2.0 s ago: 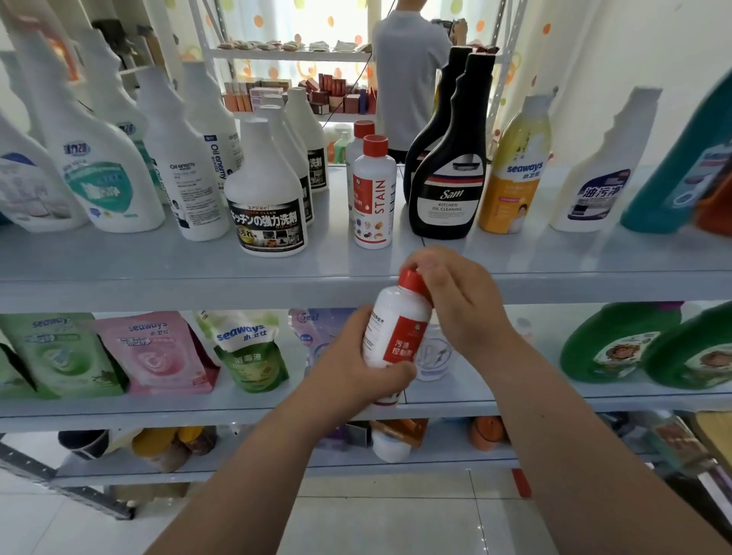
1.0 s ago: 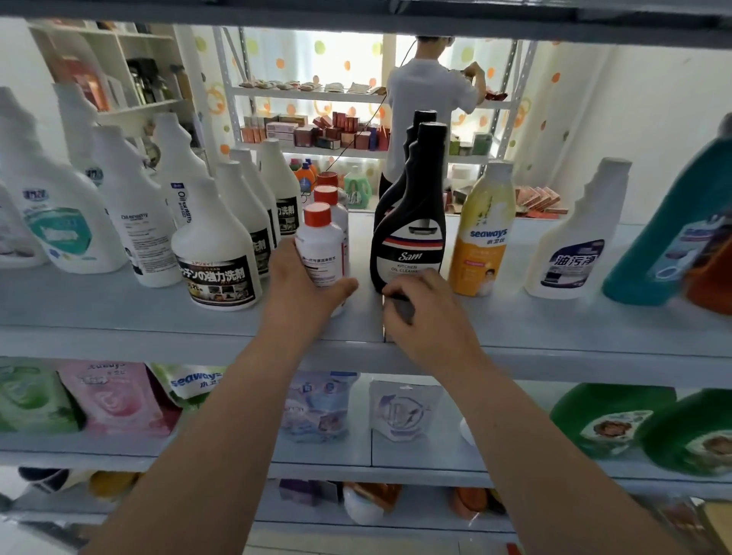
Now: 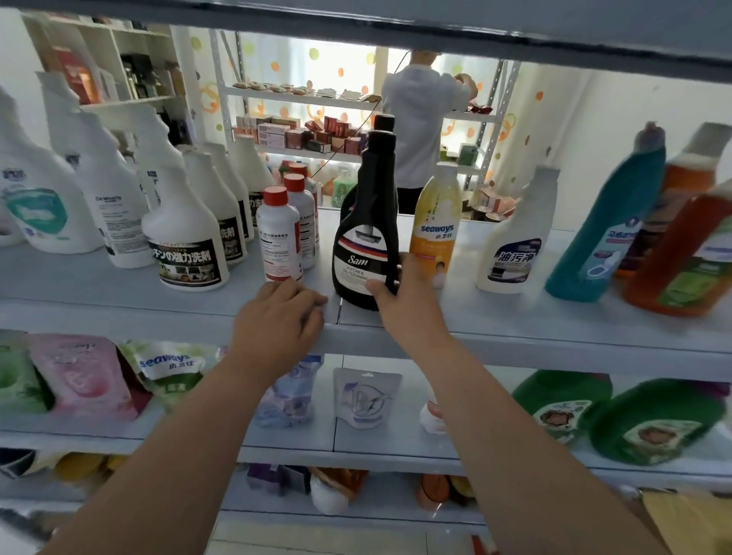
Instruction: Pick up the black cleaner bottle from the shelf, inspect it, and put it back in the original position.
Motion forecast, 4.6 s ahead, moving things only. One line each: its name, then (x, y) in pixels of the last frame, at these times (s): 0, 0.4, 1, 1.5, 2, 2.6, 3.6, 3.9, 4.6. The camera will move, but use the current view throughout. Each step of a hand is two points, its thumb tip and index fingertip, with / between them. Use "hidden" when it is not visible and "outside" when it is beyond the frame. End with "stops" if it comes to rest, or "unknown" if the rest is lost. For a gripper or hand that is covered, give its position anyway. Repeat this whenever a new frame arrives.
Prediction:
black Sam cleaner bottle: (368, 236) (331, 310) (239, 435) (395, 498) (411, 487) (397, 480) (376, 471) (367, 465) (284, 447)
left hand: (316, 306)/(317, 304) (297, 336)/(298, 309) (268, 512)/(281, 433) (361, 492)/(399, 498) (401, 487)/(414, 493) (388, 518)/(386, 458) (370, 519)/(342, 466) (340, 515)/(334, 456) (270, 452)/(282, 421)
right hand: (369, 277)/(383, 258) (341, 360)/(351, 321) (298, 477)/(284, 439) (434, 428)/(388, 428) (424, 448)/(404, 438) (426, 450)/(412, 414) (434, 403)/(432, 406) (434, 377)/(449, 421) (304, 432)/(318, 388)

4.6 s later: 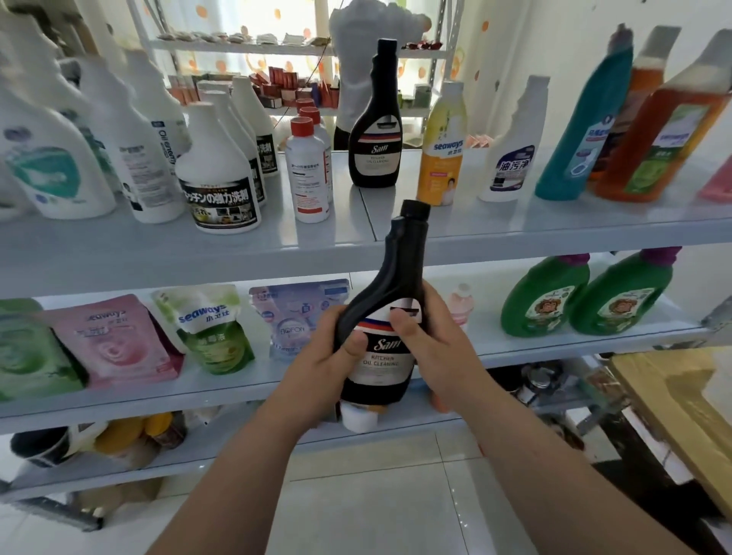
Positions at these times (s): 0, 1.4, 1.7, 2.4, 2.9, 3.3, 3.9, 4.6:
black Sam cleaner bottle: (383, 318) (447, 166) (446, 168) (384, 150) (377, 134) stops
black Sam cleaner bottle: (376, 126) (392, 135) (381, 158) (344, 178) (334, 191) (360, 251) (383, 318) (480, 342)
left hand: (369, 328)/(368, 308) (401, 162)/(377, 122) (391, 188)/(364, 133) (353, 203)/(336, 143) (343, 213)/(327, 159) (350, 264)/(336, 233) (413, 373)/(363, 298) (447, 350)/(473, 358)
right hand: (390, 310)/(391, 279) (450, 165)/(482, 114) (448, 169)/(471, 125) (387, 158)/(375, 117) (375, 154)/(381, 107) (372, 239)/(367, 221) (378, 359)/(398, 318) (509, 315)/(479, 310)

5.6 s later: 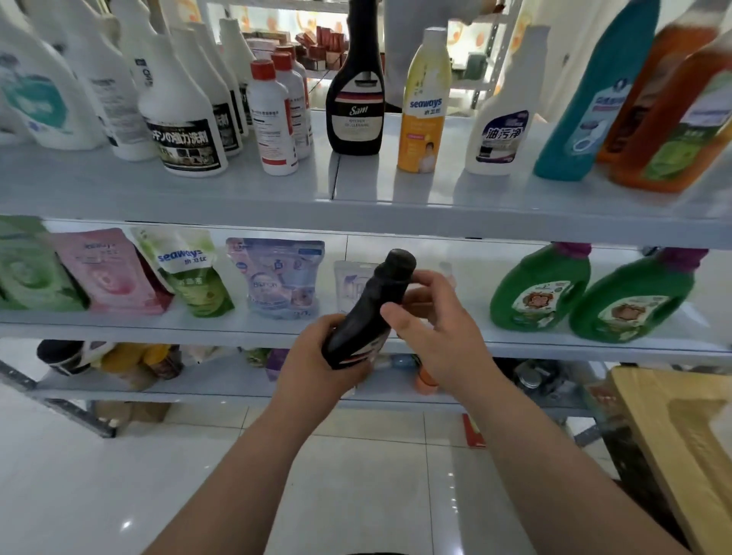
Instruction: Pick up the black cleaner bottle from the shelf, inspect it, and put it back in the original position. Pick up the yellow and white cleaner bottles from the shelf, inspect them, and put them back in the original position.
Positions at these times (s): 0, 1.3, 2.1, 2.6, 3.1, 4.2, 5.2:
black Sam cleaner bottle: (366, 317) (271, 233) (355, 103) (351, 97) stops
yellow Seaways bottle: (424, 104) (424, 104) (424, 104) (424, 104) (424, 104) (419, 109) (406, 234)
left hand: (378, 364)/(361, 325) (253, 237)/(259, 237) (311, 185)/(307, 191) (309, 188)/(305, 189) (306, 189)/(300, 194) (435, 154)/(396, 118) (378, 253)/(395, 249)
right hand: (380, 304)/(397, 279) (275, 222)/(288, 189) (340, 92)/(374, 82) (337, 92)/(370, 84) (401, 193)/(406, 186) (465, 186)/(469, 192) (460, 211)/(425, 216)

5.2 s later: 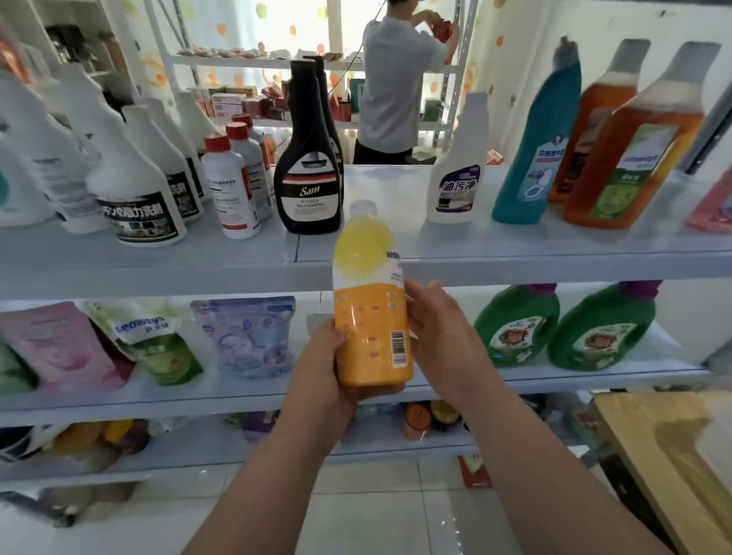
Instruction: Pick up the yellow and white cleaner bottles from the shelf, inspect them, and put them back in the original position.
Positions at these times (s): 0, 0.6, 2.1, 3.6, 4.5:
yellow Seaways bottle: (371, 300) (367, 358) (455, 382) (443, 316) (425, 188)
left hand: (343, 323)/(360, 316) (365, 409)/(348, 344) (419, 366)/(455, 385) (469, 359)/(418, 312) (376, 257)/(370, 248)
right hand: (422, 275)/(388, 278) (368, 391)/(381, 327) (475, 328)/(453, 314) (456, 272)/(442, 246) (388, 245)/(429, 173)

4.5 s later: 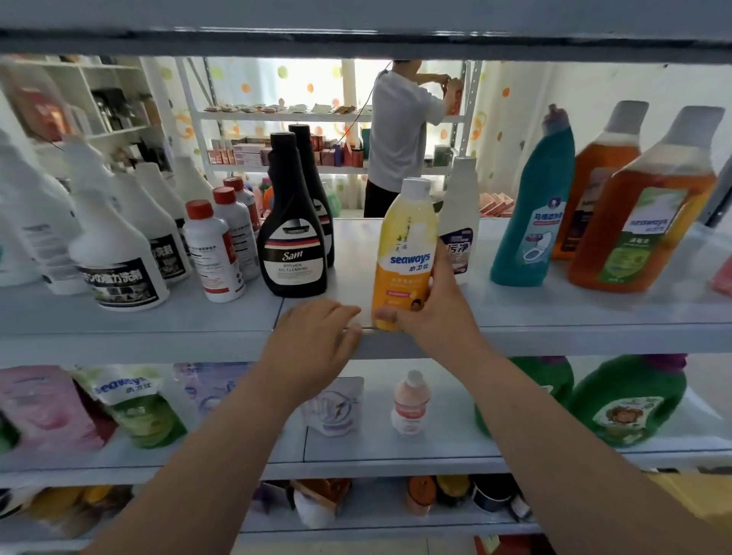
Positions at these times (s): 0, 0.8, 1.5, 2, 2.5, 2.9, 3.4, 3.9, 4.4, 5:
yellow Seaways bottle: (406, 257) (367, 229) stops
white cleaner bottle with purple label: (459, 223) (459, 223) (459, 223) (450, 228) (484, 287) (472, 392) (434, 472) (548, 465) (576, 463) (548, 463)
left hand: (357, 326)/(355, 313) (353, 359)/(347, 327) (416, 323)/(402, 285) (450, 254)/(420, 226) (475, 311)/(468, 281) (439, 415)/(436, 355) (463, 542)/(410, 429) (501, 454)/(532, 470) (595, 461)/(571, 467) (543, 472)/(583, 489)
right hand: (371, 313)/(416, 237) (352, 278)/(388, 248) (482, 307)/(477, 297) (497, 305)/(490, 303) (505, 316)/(497, 294) (465, 419)/(465, 368) (475, 479)/(449, 433) (568, 416)/(516, 431) (551, 399)/(539, 403) (550, 402)/(525, 398)

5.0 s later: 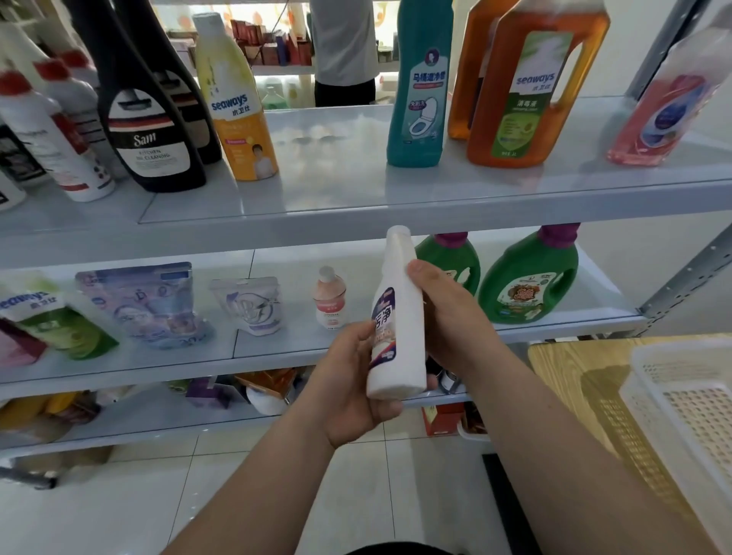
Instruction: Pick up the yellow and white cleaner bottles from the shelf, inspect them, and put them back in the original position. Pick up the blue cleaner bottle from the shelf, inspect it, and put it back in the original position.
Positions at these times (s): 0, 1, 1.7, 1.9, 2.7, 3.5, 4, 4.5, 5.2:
white cleaner bottle with purple label: (396, 319) (359, 326) (338, 196) (336, 119) (319, 99) stops
teal-blue toilet cleaner bottle: (421, 78) (421, 78) (421, 78) (421, 78) (421, 78) (421, 78) (421, 78) (419, 66) (429, 108)
left hand: (387, 327)/(422, 337) (361, 366)/(347, 312) (308, 238)/(325, 206) (285, 172)/(309, 146) (285, 200)/(287, 190) (282, 197)/(288, 192) (321, 196)/(319, 175) (432, 134)/(405, 92) (446, 177)/(420, 132)
right hand: (404, 267)/(393, 270) (391, 225)/(411, 261) (325, 237)/(353, 167) (331, 174)/(369, 94) (317, 130)/(344, 83) (328, 141)/(346, 99) (430, 182)/(426, 180) (444, 177)/(438, 177) (439, 190)/(443, 149)

